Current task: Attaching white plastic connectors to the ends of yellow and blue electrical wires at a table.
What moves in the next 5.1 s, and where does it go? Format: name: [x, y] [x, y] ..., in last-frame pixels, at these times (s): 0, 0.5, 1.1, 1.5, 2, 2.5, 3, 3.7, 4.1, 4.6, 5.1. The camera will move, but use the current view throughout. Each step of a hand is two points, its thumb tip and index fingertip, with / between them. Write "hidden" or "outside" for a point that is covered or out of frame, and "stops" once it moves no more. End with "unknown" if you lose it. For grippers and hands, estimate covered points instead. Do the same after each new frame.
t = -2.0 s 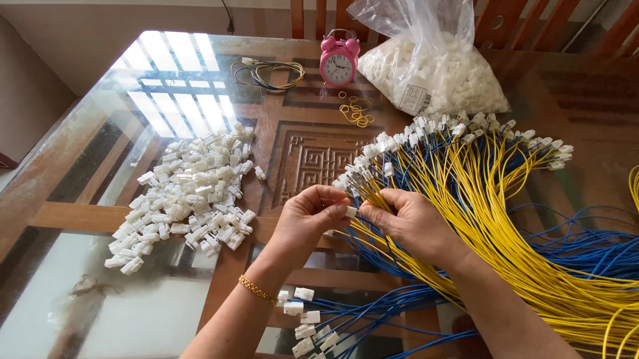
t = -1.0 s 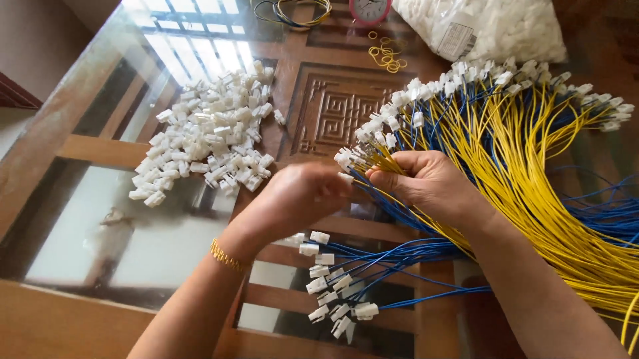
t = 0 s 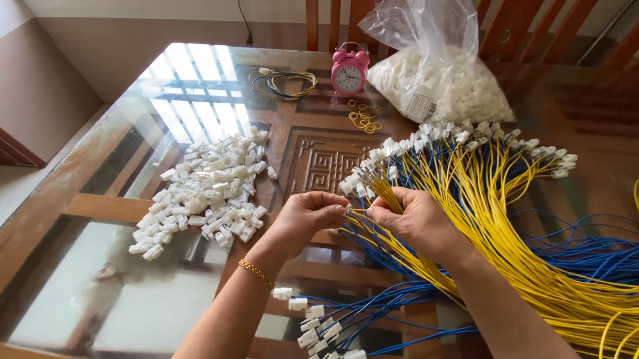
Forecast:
white connector with blue wire: [345, 208] [348, 208] [351, 207] [353, 208] [354, 208] [354, 207] [350, 205] [351, 206] [357, 210] stops
left hand: [346, 207]/[347, 200] [343, 204]/[350, 199] [347, 205]/[351, 196] [351, 210]/[353, 199] [352, 209]/[353, 197] [353, 206]/[353, 195] [350, 207]/[352, 194] [352, 211]/[356, 197] [354, 211]/[361, 197] [352, 214]/[359, 202] [354, 217]/[360, 205]
right hand: [369, 212]/[370, 214] [378, 211]/[379, 213] [379, 213]/[380, 217] [374, 214]/[375, 221] [372, 212]/[372, 217] [373, 210]/[373, 214] [372, 215]/[373, 220] [369, 214]/[371, 221] [371, 213]/[376, 222] [371, 213]/[379, 228] [377, 214]/[384, 226]

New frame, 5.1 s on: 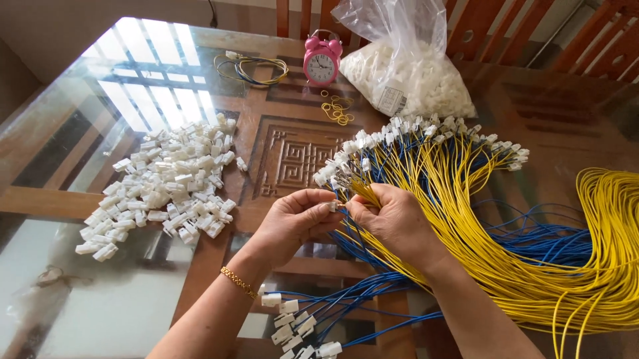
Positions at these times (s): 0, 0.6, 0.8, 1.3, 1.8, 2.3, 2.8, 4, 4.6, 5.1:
bundle of yellow wires: [365, 192] [362, 196] [362, 196] [358, 195] [363, 191] [361, 192] [356, 196] [350, 200] [366, 202] [368, 196]
left hand: [328, 209]/[334, 198] [331, 207]/[335, 195] [330, 208]/[335, 196] [328, 209]/[334, 197] [318, 203]/[326, 194] [320, 204]/[330, 195] [324, 205]/[329, 196] [325, 188]/[329, 188] [323, 191]/[326, 200] [258, 306]/[270, 283]
right hand: [352, 206]/[359, 219] [347, 211]/[353, 220] [346, 215]/[353, 224] [339, 213]/[341, 220] [348, 210]/[348, 215] [351, 208]/[354, 214] [346, 210]/[350, 218] [330, 208]/[333, 227] [341, 210]/[346, 210] [350, 205]/[352, 209]

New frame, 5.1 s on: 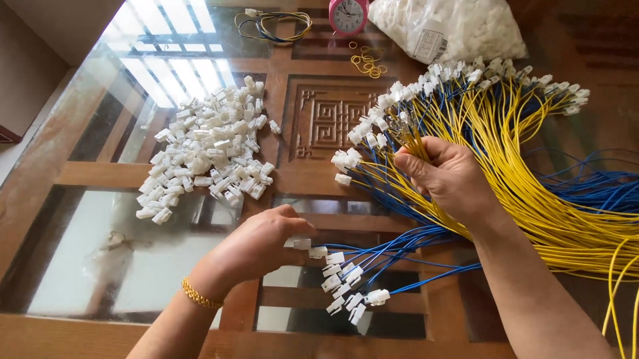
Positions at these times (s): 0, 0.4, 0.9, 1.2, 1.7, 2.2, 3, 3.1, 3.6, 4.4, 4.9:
bundle of yellow wires: [414, 147] [413, 146] [413, 147] [410, 150] [412, 158] [411, 151] [414, 153] [414, 153] [415, 150] [400, 156] [416, 135]
white connector with blue wire: hidden hidden hidden hidden [367, 171] [368, 169] [368, 168] [368, 168] [369, 169] [376, 169] [352, 150]
left hand: [307, 260]/[317, 238] [356, 260]/[345, 245] [367, 239]/[360, 247] [369, 189]/[366, 184] [362, 157]/[371, 162] [361, 157]/[372, 161] [362, 159]/[372, 159] [362, 159]/[372, 158] [364, 161]/[374, 159] [373, 163]/[380, 160] [364, 150]/[362, 138]
right hand: [395, 157]/[396, 161] [396, 158]/[400, 165] [398, 158]/[401, 166] [393, 160]/[397, 176] [396, 175]/[396, 184] [396, 173]/[395, 180] [400, 178]/[402, 181] [400, 177]/[402, 181] [400, 175]/[403, 181] [386, 168]/[390, 178] [395, 140]/[392, 154]

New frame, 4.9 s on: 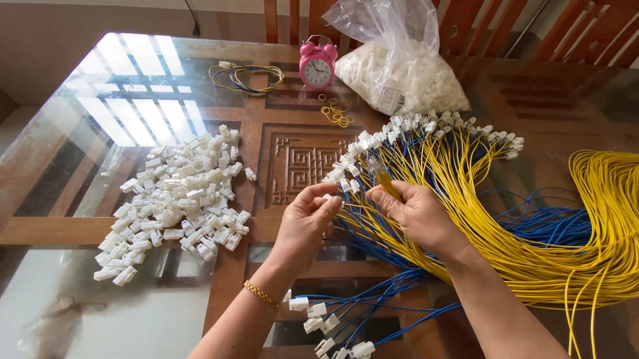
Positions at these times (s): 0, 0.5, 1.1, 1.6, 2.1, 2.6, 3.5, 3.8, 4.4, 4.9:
bundle of yellow wires: [387, 184] [380, 199] [364, 218] [380, 211] [391, 204] [386, 205] [371, 210] [423, 182] [421, 204] [424, 220]
white connector with blue wire: hidden hidden [331, 229] [339, 228] [337, 212] [341, 215] [336, 208] [335, 205] hidden hidden
left hand: [340, 199]/[338, 186] [353, 206]/[354, 203] [334, 192]/[339, 193] [330, 191]/[350, 212] [334, 199]/[342, 202] [337, 203]/[346, 205] [349, 209]/[351, 211] [330, 202]/[332, 199] [322, 346]/[323, 318] [315, 293]/[322, 298]
right hand: [369, 189]/[367, 202] [361, 205]/[363, 218] [355, 231]/[355, 243] [368, 216]/[369, 228] [372, 219]/[373, 220] [375, 220]/[375, 223] [362, 219]/[369, 224] [400, 186]/[394, 189] [415, 215]/[422, 230] [400, 233]/[407, 240]

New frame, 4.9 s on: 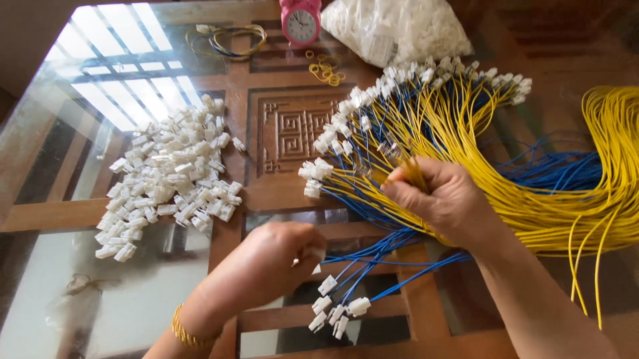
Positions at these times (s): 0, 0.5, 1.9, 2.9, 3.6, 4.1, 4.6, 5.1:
bundle of yellow wires: [412, 174] [372, 171] [369, 161] [381, 156] [380, 156] [377, 159] [366, 162] [372, 160]
white connector with blue wire: [316, 253] hidden hidden [330, 169] [329, 170] [335, 170] [338, 170] [340, 171]
left hand: [305, 255]/[312, 260] [332, 173]/[337, 175] [342, 169]/[345, 167] [327, 167]/[332, 150] [325, 165]/[327, 151] [329, 166]/[330, 151] [334, 168]/[333, 154] [338, 170]/[335, 156]
right hand: [387, 190]/[395, 196] [352, 177]/[356, 192] [357, 170]/[365, 192] [369, 177]/[373, 180] [370, 179]/[371, 183] [370, 179]/[373, 185] [359, 178]/[365, 183] [358, 176]/[364, 178]

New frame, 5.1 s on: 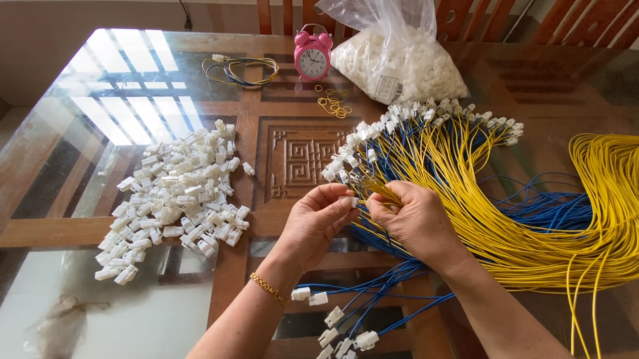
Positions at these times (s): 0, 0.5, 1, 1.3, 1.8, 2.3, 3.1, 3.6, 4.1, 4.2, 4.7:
bundle of yellow wires: [383, 192] [379, 194] [390, 176] [374, 186] [392, 190] [403, 195] [404, 200] [394, 193] [392, 192] [393, 192] [383, 196]
white connector with blue wire: [351, 201] [353, 202] [331, 196] hidden hidden hidden hidden hidden hidden hidden hidden
white connector with blue wire: [318, 298] [318, 298] [318, 298] [318, 298] [318, 298] [318, 298] [334, 238] [344, 198] stops
left hand: [349, 200]/[346, 187] [351, 200]/[347, 187] [341, 197]/[333, 183] [347, 188]/[342, 173] [349, 196]/[350, 196] [303, 308]/[302, 282] [331, 242]/[336, 230] [336, 190]/[346, 194] stops
right hand: [370, 207]/[375, 210] [369, 208]/[373, 211] [379, 179]/[376, 201] [364, 188]/[374, 216] [373, 196]/[371, 203] [382, 207]/[383, 208] [383, 216]/[385, 218] [379, 208]/[386, 212] [379, 205]/[384, 211] [379, 206]/[384, 212] [370, 206]/[377, 214]

